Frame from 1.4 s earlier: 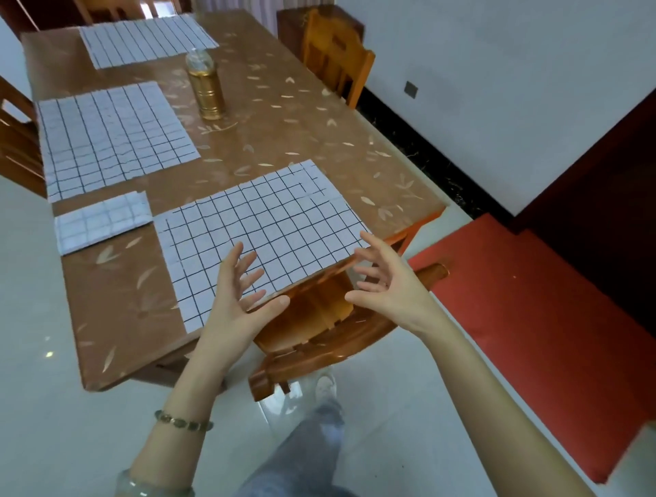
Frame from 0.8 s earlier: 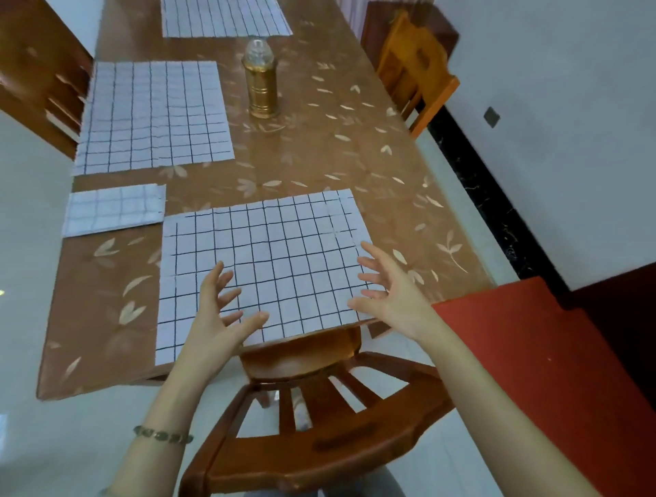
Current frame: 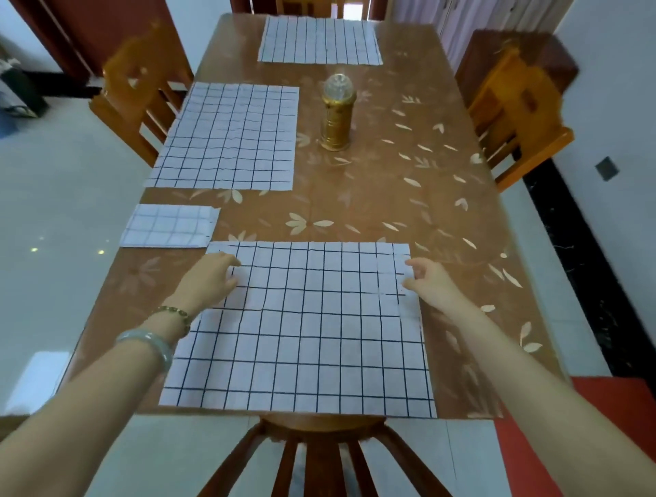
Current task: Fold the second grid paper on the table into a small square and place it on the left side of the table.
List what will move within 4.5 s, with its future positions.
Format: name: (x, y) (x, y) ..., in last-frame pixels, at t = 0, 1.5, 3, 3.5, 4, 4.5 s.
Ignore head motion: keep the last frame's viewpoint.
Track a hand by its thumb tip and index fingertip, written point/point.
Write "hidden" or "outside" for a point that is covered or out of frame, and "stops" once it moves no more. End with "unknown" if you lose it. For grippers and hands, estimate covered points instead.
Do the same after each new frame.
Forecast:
white grid paper: (305, 323) (321, 325) (323, 357) (327, 342) stops
left hand: (236, 275)/(238, 261) (213, 303)/(213, 300) (224, 319)/(219, 320) (256, 292)/(244, 273) (323, 328)/(313, 303) (271, 317)/(251, 289)
right hand: (402, 283)/(405, 263) (450, 309)/(442, 300) (428, 305)/(427, 306) (448, 288)/(441, 278) (338, 327)/(343, 307) (422, 309)/(437, 288)

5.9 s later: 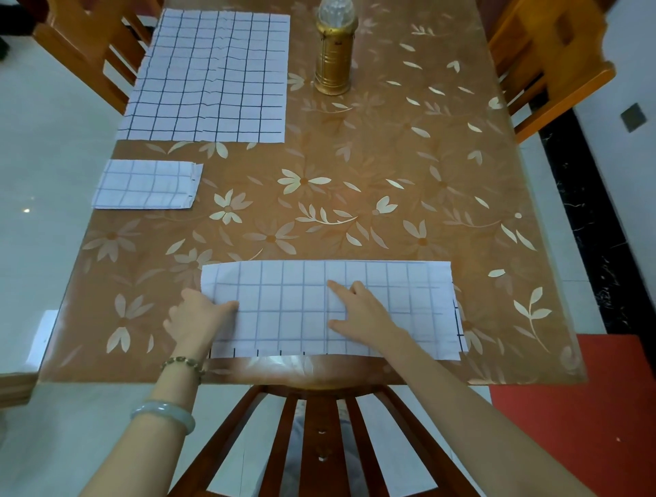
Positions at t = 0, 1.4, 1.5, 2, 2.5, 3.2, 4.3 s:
white grid paper: (328, 308) (395, 298) (397, 299) (396, 308) (390, 308) stops
left hand: (236, 301)/(202, 305) (410, 273)/(391, 281) (420, 282)/(404, 289) (368, 280)/(357, 270) (366, 310)/(343, 281) (366, 311)/(344, 280) (346, 317)/(349, 288)
right hand: (328, 318)/(329, 276) (401, 287)/(396, 281) (438, 277)/(425, 280) (436, 301)/(436, 293) (439, 295)/(455, 268) (437, 285)/(445, 266) (384, 328)/(385, 274)

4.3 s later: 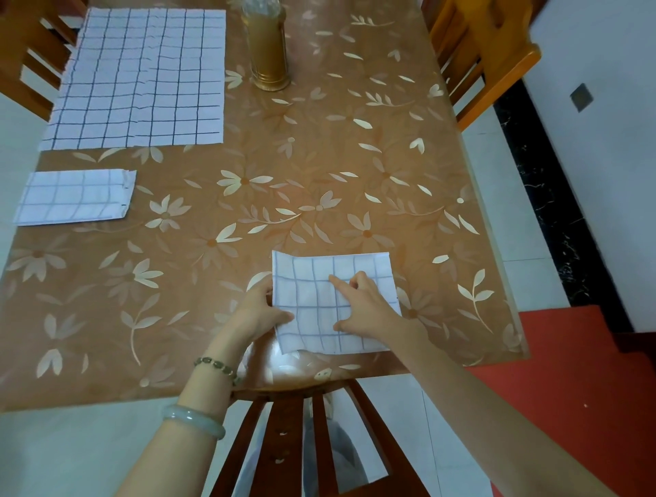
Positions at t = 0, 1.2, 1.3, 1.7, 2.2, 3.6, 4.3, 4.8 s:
white grid paper: (333, 302) (285, 310) (286, 311) (303, 306) (309, 310) stops
left hand: (288, 316)/(291, 287) (256, 340)/(258, 285) (260, 340)/(261, 284) (304, 330)/(296, 272) (311, 303)/(300, 278) (285, 368)/(279, 327) (302, 289)/(294, 261) (288, 310)/(285, 281)
right hand: (330, 324)/(330, 270) (275, 341)/(273, 268) (275, 343)/(273, 270) (307, 293)/(307, 275) (334, 294)/(329, 297) (317, 289)/(334, 267) (311, 288)/(320, 259) (329, 307)/(344, 280)

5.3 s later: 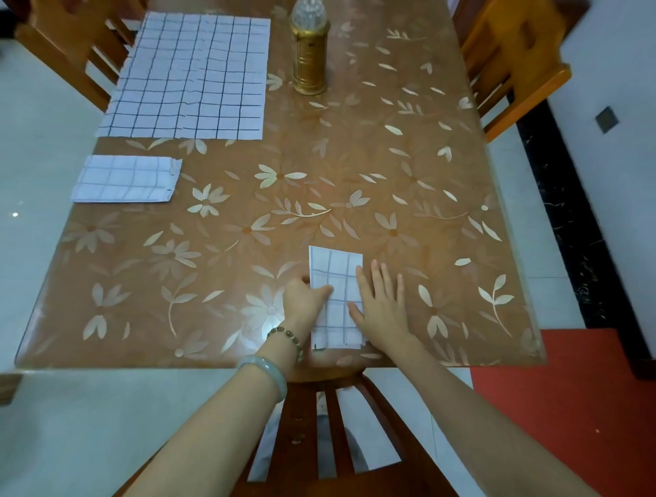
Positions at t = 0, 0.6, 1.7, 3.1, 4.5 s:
white grid paper: (336, 298) (226, 334) outside (78, 226) (113, 233)
left hand: (330, 288)/(322, 279) (190, 311)/(204, 292) outside (33, 225)/(31, 223) (62, 252)/(112, 245)
right hand: (352, 301)/(363, 269) (253, 343)/(248, 326) outside (111, 232)/(131, 230) (119, 245)/(154, 250)

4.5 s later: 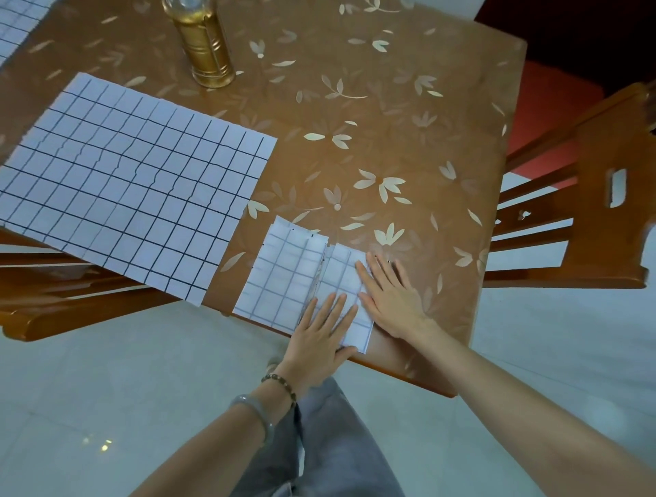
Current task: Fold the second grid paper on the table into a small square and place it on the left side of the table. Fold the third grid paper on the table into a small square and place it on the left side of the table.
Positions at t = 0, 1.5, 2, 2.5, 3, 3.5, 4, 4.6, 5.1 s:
white grid paper: (138, 179) (138, 179) (138, 179) (138, 179) (156, 200) (151, 199) (124, 159) (77, 151) (114, 184)
left hand: (355, 347)/(347, 309) outside outside (38, 114)/(35, 75) (80, 78)/(71, 72) (89, 83)/(80, 82) (48, 34)/(41, 35) outside unknown
right hand: (364, 290)/(365, 270) outside (65, 190)/(88, 146) (168, 162)/(179, 138) (248, 141)/(255, 133) (257, 139)/(259, 141) (243, 104)/(239, 106) (190, 146)/(189, 139) (181, 226)/(158, 220)

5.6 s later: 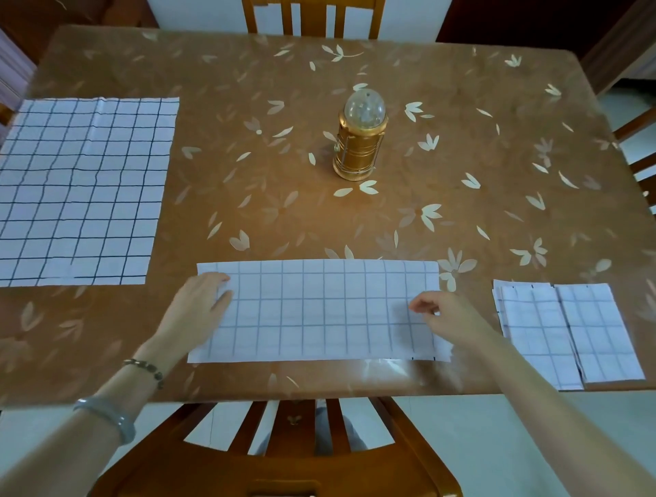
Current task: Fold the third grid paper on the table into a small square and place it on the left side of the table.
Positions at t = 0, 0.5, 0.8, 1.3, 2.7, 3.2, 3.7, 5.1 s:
white grid paper: (321, 310) (316, 305) (316, 305) (316, 305) (322, 305) (321, 307) (318, 305) (376, 301)
left hand: (229, 293)/(230, 279) (278, 278)/(261, 258) (306, 285)/(302, 264) (267, 274)/(246, 250) (218, 301)/(187, 293) (218, 297)/(210, 303) (210, 296)/(209, 292) (436, 298)/(427, 281)
right hand: (432, 311)/(410, 311) (379, 293)/(365, 290) (315, 286)/(316, 270) (387, 278)/(400, 261) (323, 306)/(323, 283) (312, 305)/(314, 268) (312, 311)/(314, 274) (411, 276)/(412, 290)

